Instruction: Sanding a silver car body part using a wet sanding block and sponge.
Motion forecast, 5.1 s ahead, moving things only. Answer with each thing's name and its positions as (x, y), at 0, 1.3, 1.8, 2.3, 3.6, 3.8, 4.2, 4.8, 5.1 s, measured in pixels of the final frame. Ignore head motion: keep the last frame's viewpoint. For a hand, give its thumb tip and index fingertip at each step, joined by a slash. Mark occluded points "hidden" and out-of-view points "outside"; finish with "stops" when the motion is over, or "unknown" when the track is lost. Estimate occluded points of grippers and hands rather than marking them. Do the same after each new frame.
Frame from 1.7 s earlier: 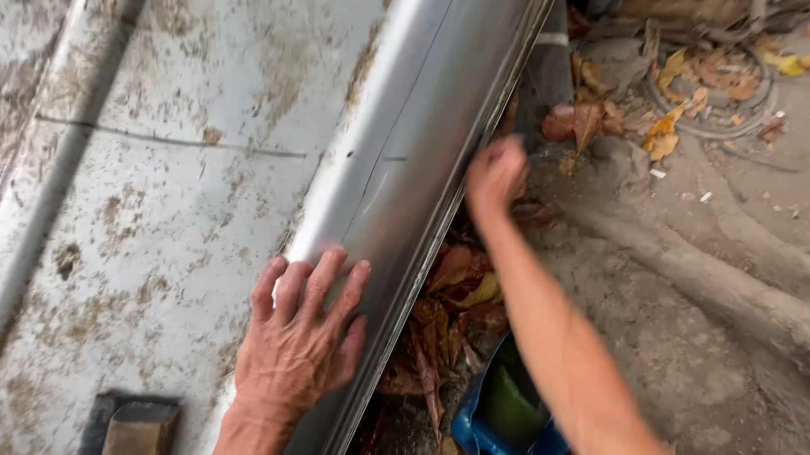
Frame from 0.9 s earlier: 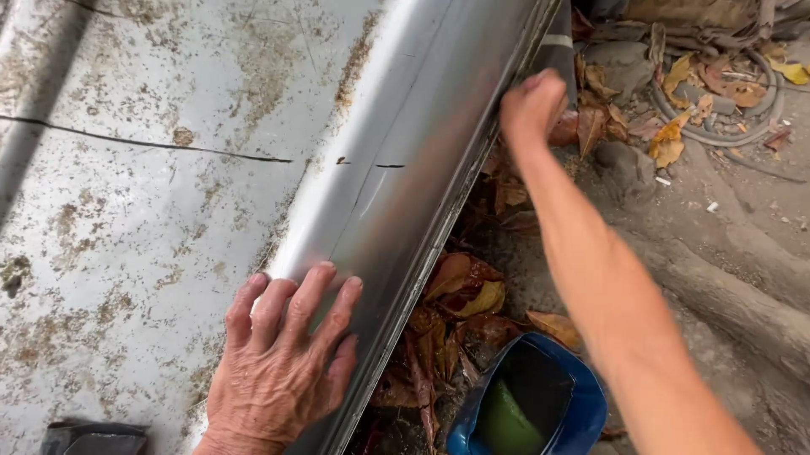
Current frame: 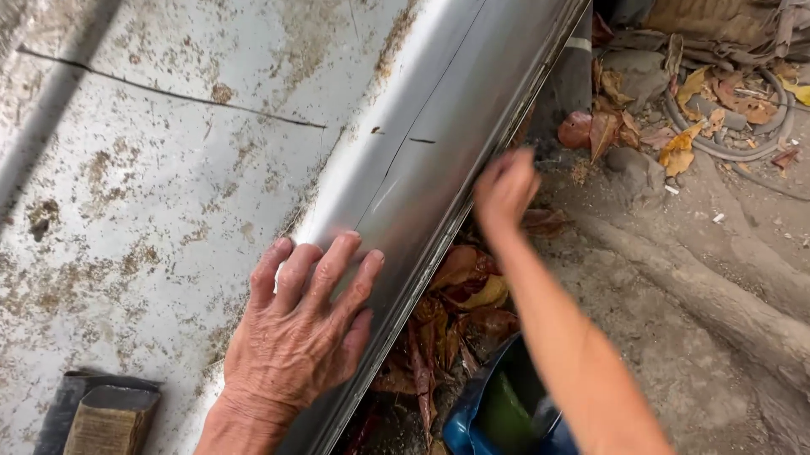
small gray sandpaper scrap: hidden hidden hidden hidden (491, 167) (461, 211) (459, 228) hidden hidden
left hand: (361, 316)/(371, 254) (358, 298)/(365, 241) (357, 291)/(368, 225) (358, 283)/(373, 215) (356, 298)/(369, 242) (354, 301)/(368, 239) (353, 310)/(366, 249) (363, 307)/(376, 245) (370, 301)/(383, 242)
right hand: (503, 165)/(497, 162) (552, 95)/(546, 93) (502, 152)/(501, 154) (486, 189)/(473, 183) (494, 170)/(497, 166) (460, 215)/(467, 207) (466, 241)/(471, 245) (529, 132)/(525, 126) (599, 32)/(597, 31)

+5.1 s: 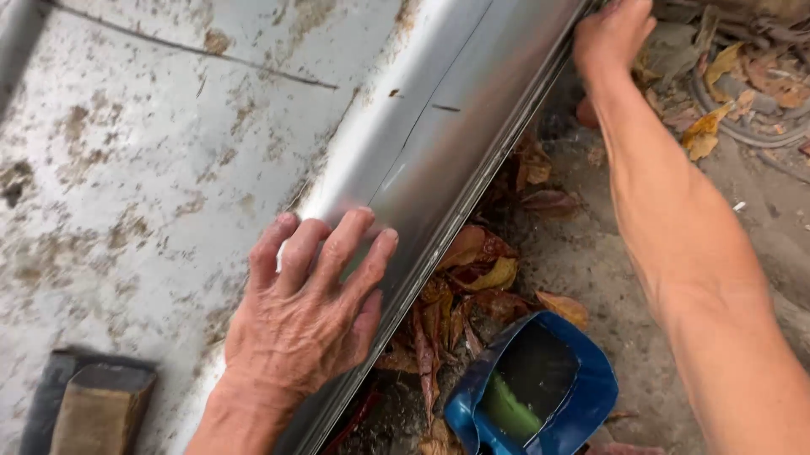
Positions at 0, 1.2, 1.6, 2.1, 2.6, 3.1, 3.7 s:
small gray sandpaper scrap: hidden hidden hidden hidden hidden (478, 332) (526, 303)
left hand: (371, 290)/(385, 229) (377, 273)/(393, 214) (363, 253)/(377, 186) (364, 236)/(374, 163) (363, 235)/(378, 162) (349, 236)/(363, 170) (374, 247)/(395, 184)
right hand: (608, 19)/(605, 19) (535, 134)/(526, 128) (510, 135)/(510, 139) (466, 178)/(470, 175) (458, 207)/(462, 195) (489, 340)/(493, 346) (548, 285)/(536, 285)

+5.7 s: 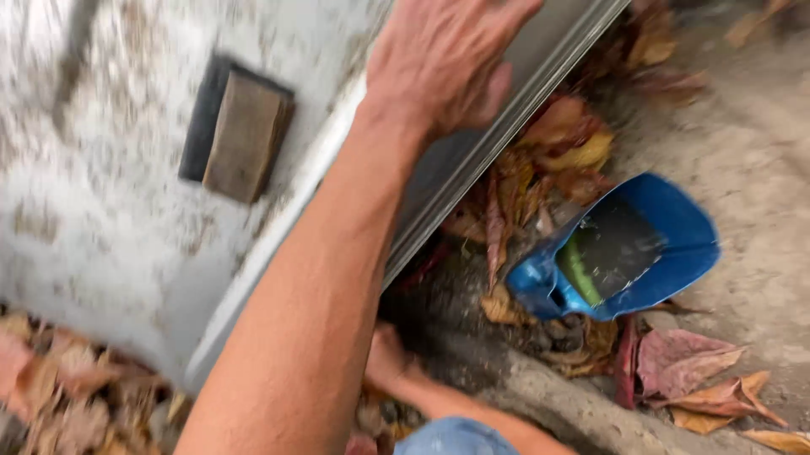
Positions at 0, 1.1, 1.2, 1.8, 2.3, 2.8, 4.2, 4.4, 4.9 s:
small gray sandpaper scrap: hidden (642, 47) outside hidden hidden (515, 303) (434, 396) (433, 388) (405, 396)
left hand: (484, 53)/outside (475, 100)/(520, 10) (477, 94)/(518, 2) (350, 224)/(397, 187) (280, 345)/(273, 307) (318, 330)/(305, 290) (419, 381)/(454, 381) (419, 393)/(428, 377) (386, 390)/(390, 378)
right hand: (347, 347)/(357, 352) (659, 63)/(648, 45) outside (455, 198)/(459, 198) (339, 367)/(335, 359) (532, 306)/(526, 289) (431, 403)/(432, 356) (450, 392)/(428, 368) (591, 303)/(605, 299)

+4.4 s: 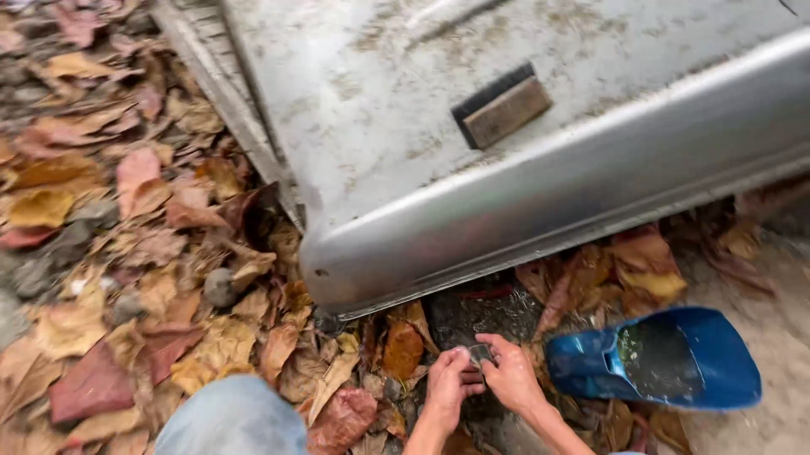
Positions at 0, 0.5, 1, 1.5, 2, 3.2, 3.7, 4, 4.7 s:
small gray sandpaper scrap: (475, 356) (440, 358) (436, 322) (434, 326) stops
green sponge: (629, 348) (629, 348) (618, 379) (663, 297) outside (306, 200) (284, 216) (341, 178) (369, 118)
wooden sanding block: (508, 111) (508, 111) (508, 111) (508, 111) (466, 151) (195, 169) (234, 175) (279, 199) (310, 191)
black sandpaper sheet: (487, 96) (487, 96) (487, 96) (487, 96) (474, 132) (236, 164) (276, 177) (312, 191) (345, 189)
left hand: (463, 353)/(470, 350) (428, 344)/(433, 340) (446, 349)/(454, 344) (513, 278)/(519, 264) (463, 175)/(456, 129) (190, 169)/(156, 159) (209, 177)/(197, 168) (248, 196)/(260, 183) (288, 178)/(299, 166)
right hand: (488, 365)/(477, 340) (630, 353)/(639, 361) (606, 368)/(610, 373) (675, 290)/(670, 275) (652, 23)/outside (339, 223)/(325, 213) (311, 227)/(304, 222) (391, 183)/(359, 182) (401, 119)/(389, 120)

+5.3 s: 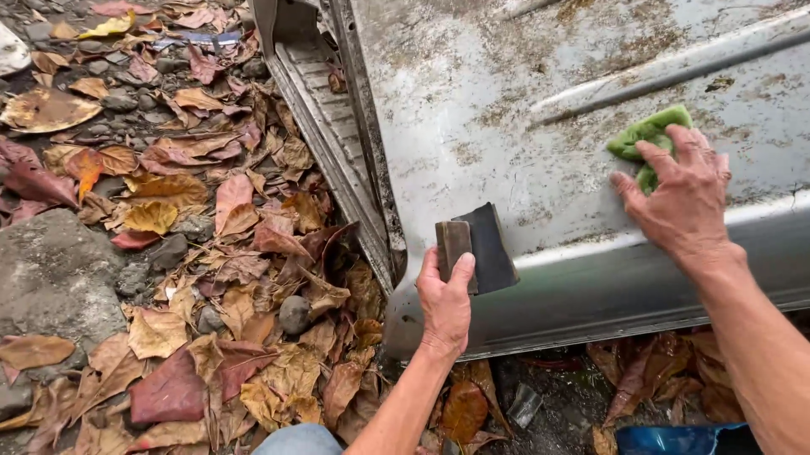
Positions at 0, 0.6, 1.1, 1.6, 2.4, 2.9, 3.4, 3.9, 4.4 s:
wooden sanding block: (454, 252) (422, 249) (411, 246) (437, 251) (440, 248) (434, 239) (445, 250) (440, 256) (426, 258)
black sandpaper sheet: (489, 249) (477, 241) (466, 246) (476, 241) (465, 246) (437, 232) (447, 246) (440, 254) (425, 255)
left hand: (469, 259)/(464, 248) (447, 255)/(421, 241) (438, 245)/(412, 234) (420, 246)/(398, 231) (443, 250)/(426, 225) (447, 246)/(431, 233) (437, 245)/(411, 221) (412, 225)/(443, 231) (403, 231)/(421, 241)
right hand: (616, 179)/(640, 147) (469, 264)/(501, 271) (477, 250)/(496, 258) (467, 261)/(468, 262) (456, 261)/(452, 235) (439, 281)/(444, 230) (462, 265)/(452, 245) (463, 263)/(449, 247) (436, 290)/(450, 271)

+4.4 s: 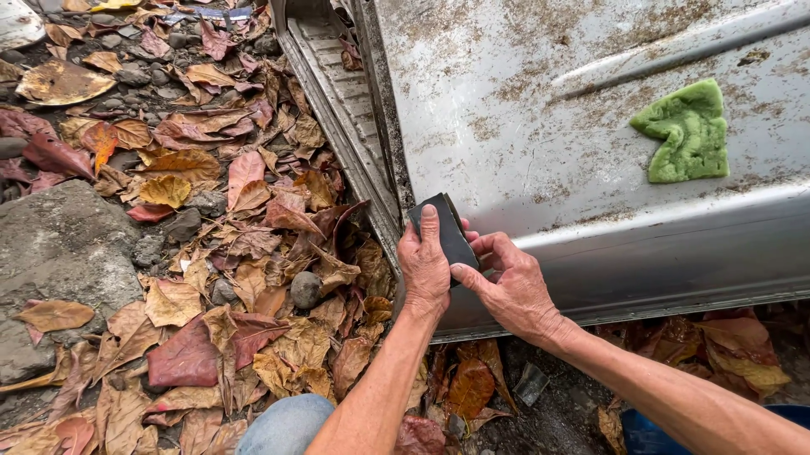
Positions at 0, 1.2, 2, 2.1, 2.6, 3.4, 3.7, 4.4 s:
green sponge: (685, 131) (650, 131) (609, 96) (612, 85) (612, 84) (621, 91) (624, 85) (620, 95)
wooden sanding block: (444, 236) (417, 238) (411, 162) (391, 100) (398, 90) (443, 156) (442, 222) (424, 180)
black sandpaper sheet: (444, 234) (416, 236) (412, 160) (392, 98) (399, 88) (445, 154) (443, 219) (425, 177)
left hand: (423, 209)/(440, 220) (428, 243)/(404, 225) (423, 158)/(401, 138) (405, 101)/(382, 80) (410, 93)/(390, 64) (445, 159)/(448, 132) (440, 214)/(449, 188) (430, 199)/(429, 168)
right hand: (452, 268)/(468, 251) (627, 156)/(666, 106) (604, 117)/(617, 65) (614, 112)/(627, 63) (584, 105)/(621, 67) (594, 117)/(619, 78) stops

